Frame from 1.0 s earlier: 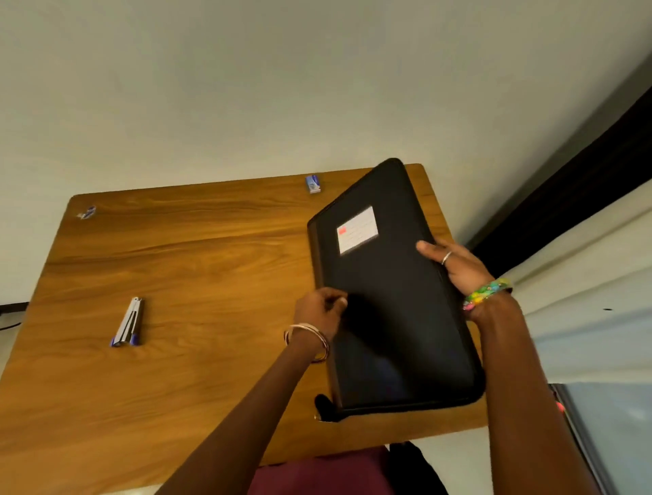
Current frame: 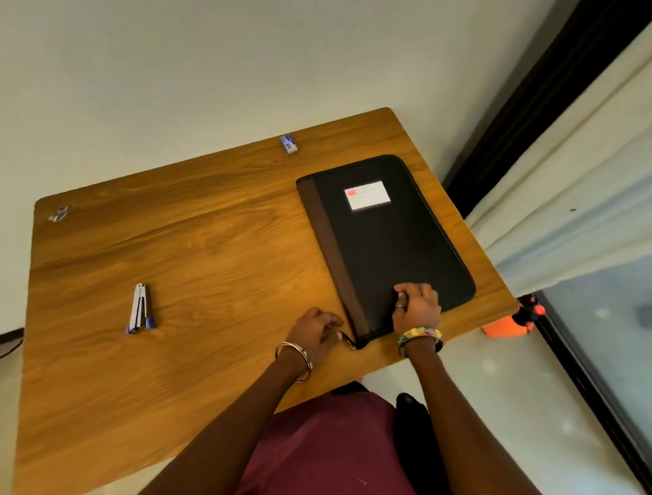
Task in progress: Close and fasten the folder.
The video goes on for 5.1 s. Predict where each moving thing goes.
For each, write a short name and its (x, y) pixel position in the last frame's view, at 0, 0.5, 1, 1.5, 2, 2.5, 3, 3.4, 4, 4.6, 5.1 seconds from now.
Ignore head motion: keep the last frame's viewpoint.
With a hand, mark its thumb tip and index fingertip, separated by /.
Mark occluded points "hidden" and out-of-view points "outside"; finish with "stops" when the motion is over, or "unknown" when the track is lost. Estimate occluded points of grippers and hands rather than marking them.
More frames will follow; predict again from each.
left hand: (339, 334)/(341, 323) (329, 350)/(343, 346) (352, 350)/(350, 347) (334, 344)/(322, 343) (418, 318)/(416, 286) (422, 311)/(427, 285) (424, 308)/(434, 289) (418, 231)/(413, 232) (445, 213)/(433, 218) (411, 158)/(405, 155) (413, 157)/(408, 154)
right hand: (404, 293)/(398, 287) (330, 349)/(352, 341) (361, 347)/(365, 347) (417, 331)/(428, 333) (433, 318)/(439, 314) (473, 284)/(474, 273) (453, 242)/(455, 224) (449, 225)/(451, 224) (444, 221)/(449, 224) (444, 229)/(452, 222) (400, 174)/(410, 176)

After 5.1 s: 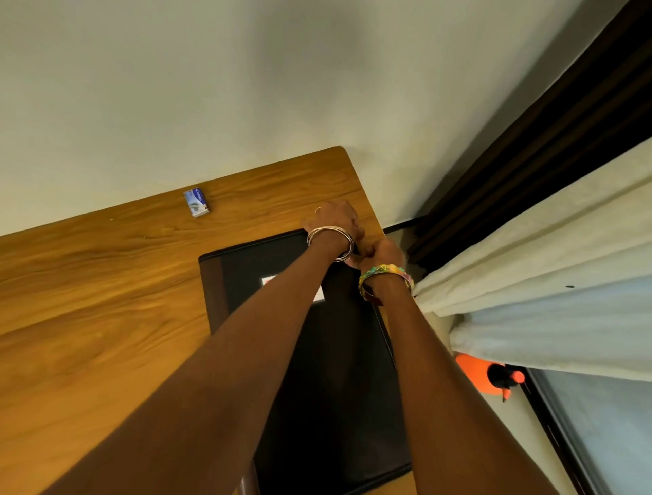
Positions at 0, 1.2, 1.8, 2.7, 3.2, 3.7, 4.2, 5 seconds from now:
black zip folder with brown spine: (318, 357) (318, 355) (314, 347) (320, 350) (322, 266) (313, 250) (324, 249) (302, 253)
left hand: (362, 230)/(356, 225) (184, 251)/(175, 261) (198, 303)/(200, 313) (255, 416)/(256, 428) (270, 323)/(261, 334) (270, 316)/(235, 294) (225, 437)/(227, 419) outside
right hand: (342, 257)/(355, 259) (344, 248)/(357, 257) (339, 269)/(364, 267) (400, 355)/(417, 398) (375, 286)/(405, 276) (364, 274)/(394, 255) (291, 354)/(300, 312) outside

